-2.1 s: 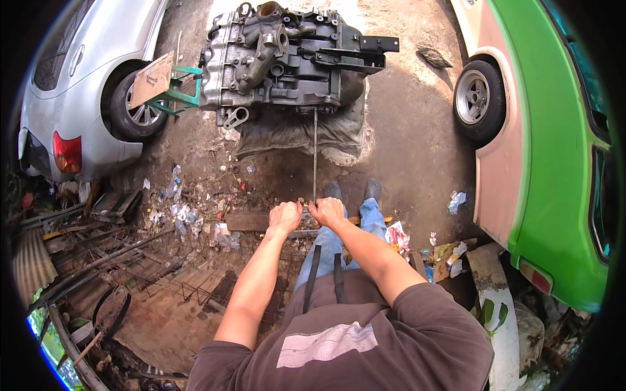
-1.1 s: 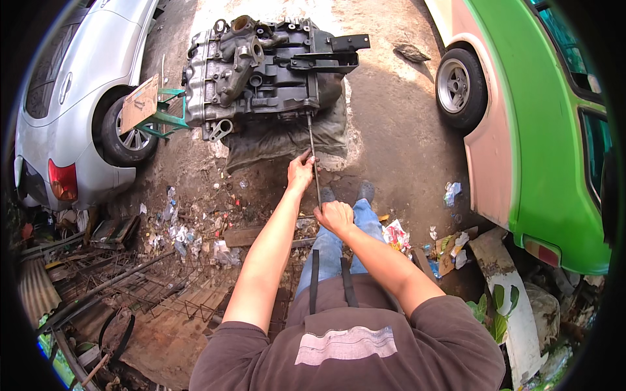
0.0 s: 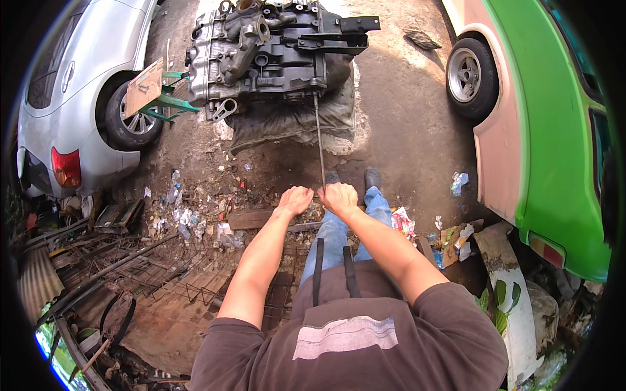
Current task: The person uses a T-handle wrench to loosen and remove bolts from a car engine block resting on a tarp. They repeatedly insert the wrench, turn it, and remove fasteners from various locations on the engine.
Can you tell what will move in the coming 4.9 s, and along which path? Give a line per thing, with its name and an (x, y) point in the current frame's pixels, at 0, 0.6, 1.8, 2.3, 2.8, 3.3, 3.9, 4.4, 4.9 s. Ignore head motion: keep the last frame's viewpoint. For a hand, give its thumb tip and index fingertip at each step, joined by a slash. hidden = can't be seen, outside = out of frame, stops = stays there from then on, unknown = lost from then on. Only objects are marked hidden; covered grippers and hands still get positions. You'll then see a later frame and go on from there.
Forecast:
long metal T-handle wrench: (320, 145) (319, 145) (316, 144) (308, 147) (292, 145) stops
left hand: (311, 191)/(306, 196) (309, 194)/(301, 202) (304, 194)/(296, 202) (304, 139)/(303, 138) (290, 136)/(292, 135) (292, 135)/(294, 133) (279, 190)/(276, 193) (275, 192)/(270, 197) (271, 194)/(264, 200)
right hand: (321, 189)/(331, 195) (318, 191)/(328, 194) (314, 190)/(324, 195) (312, 194)/(321, 198) (294, 193)/(304, 198) (294, 192)/(305, 196) (293, 189)/(302, 195) (290, 190)/(299, 196) (286, 190)/(295, 195)

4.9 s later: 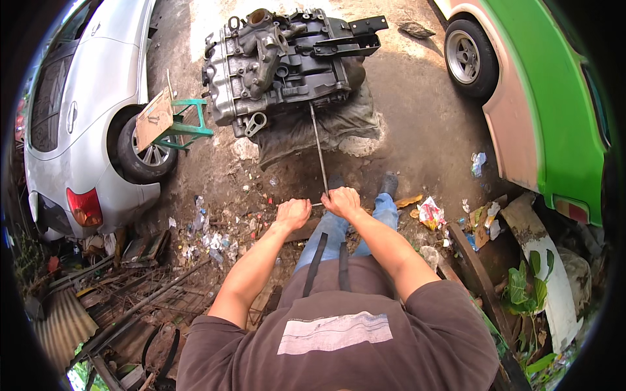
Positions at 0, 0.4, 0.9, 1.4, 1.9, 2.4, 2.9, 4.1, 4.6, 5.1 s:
long metal T-handle wrench: (320, 152) (320, 153) (315, 157) (317, 156) (317, 155) (317, 155) (316, 156) (311, 164) (328, 155) (329, 156)
left hand: (310, 202)/(303, 210) (311, 191)/(308, 199) (312, 145)/(316, 144) (313, 144)/(318, 142) (313, 144)/(316, 142) (307, 165)/(310, 164) (312, 198)/(310, 202) (305, 168)/(304, 165) (326, 149)/(324, 145) (326, 149)/(325, 145)
right hand: (323, 196)/(333, 200) (325, 199)/(336, 202) (320, 198)/(329, 202) (322, 196)/(332, 201) (321, 195)/(331, 202) (322, 195)/(333, 200) (319, 193)/(329, 198) (314, 204)/(322, 207) (331, 194)/(340, 197) (332, 192)/(343, 196)

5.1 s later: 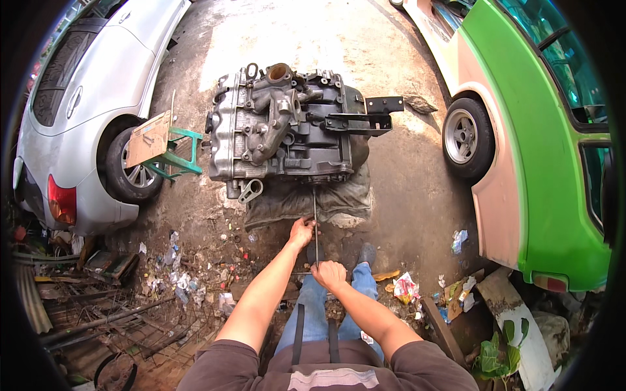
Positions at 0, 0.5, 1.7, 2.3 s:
long metal T-handle wrench: (316, 229) (316, 228) (316, 227) (294, 229)
left hand: (314, 221)/(313, 216) (314, 221)/(313, 215) (309, 270)/(303, 275) (292, 271)/(287, 276)
right hand: (314, 266)/(323, 271) (314, 266)/(325, 270) (314, 267)/(322, 268) (298, 267)/(306, 267)

